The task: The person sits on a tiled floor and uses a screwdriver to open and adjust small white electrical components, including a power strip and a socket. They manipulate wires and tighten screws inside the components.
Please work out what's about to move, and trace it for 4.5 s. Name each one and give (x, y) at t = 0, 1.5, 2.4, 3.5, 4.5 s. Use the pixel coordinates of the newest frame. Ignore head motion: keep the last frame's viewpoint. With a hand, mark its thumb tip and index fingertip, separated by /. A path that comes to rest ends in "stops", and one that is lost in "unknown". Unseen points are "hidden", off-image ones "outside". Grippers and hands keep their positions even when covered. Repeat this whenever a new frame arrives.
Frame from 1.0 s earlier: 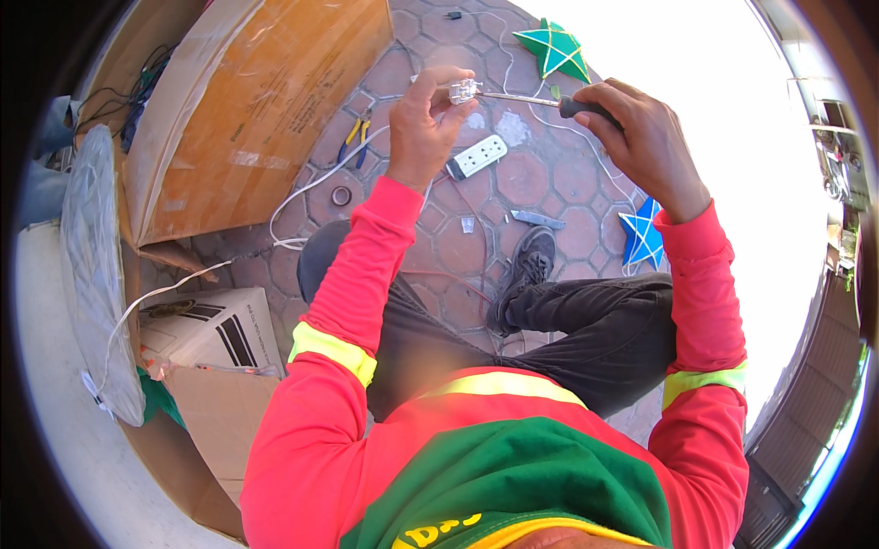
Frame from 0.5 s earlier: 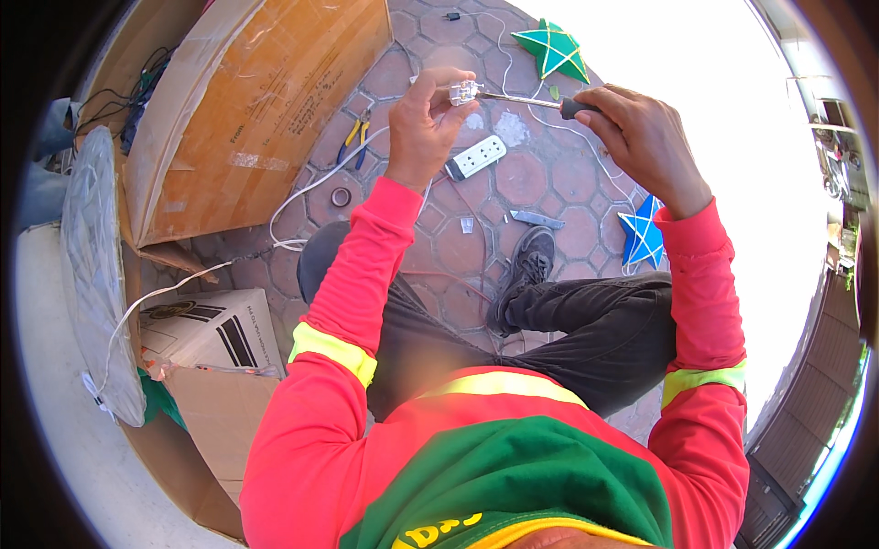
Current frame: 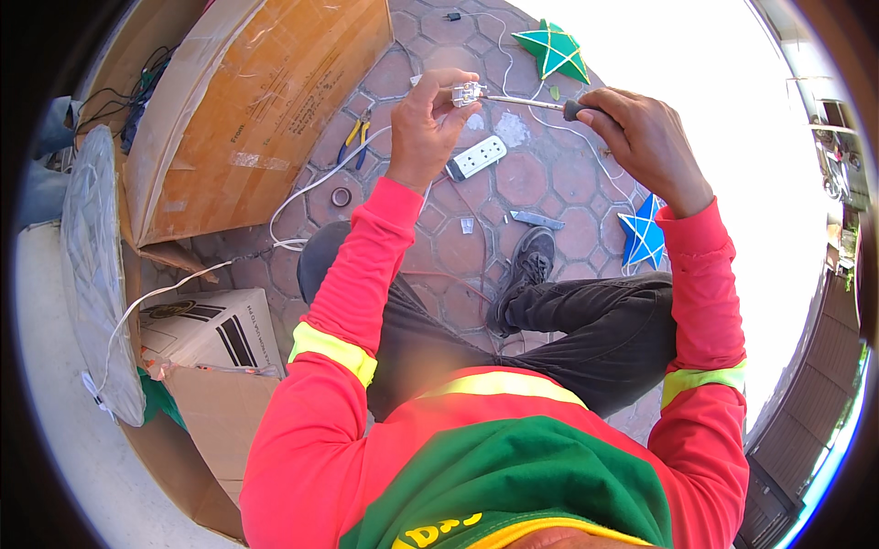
black-handled screwdriver: (566, 108) (560, 116) (532, 115) (520, 116) (518, 118)
small clear electrical socket: (466, 95) (453, 95) (446, 95) (439, 93) (437, 94)
left hand: (478, 104)/(467, 76) (460, 98)/(461, 81) (454, 94)/(454, 84) (449, 93)/(449, 81) (446, 91)/(446, 82)
right hand: (584, 120)/(589, 105) (597, 130)/(581, 122) (553, 126)/(544, 106) (540, 138)/(531, 109) (548, 143)/(533, 119)

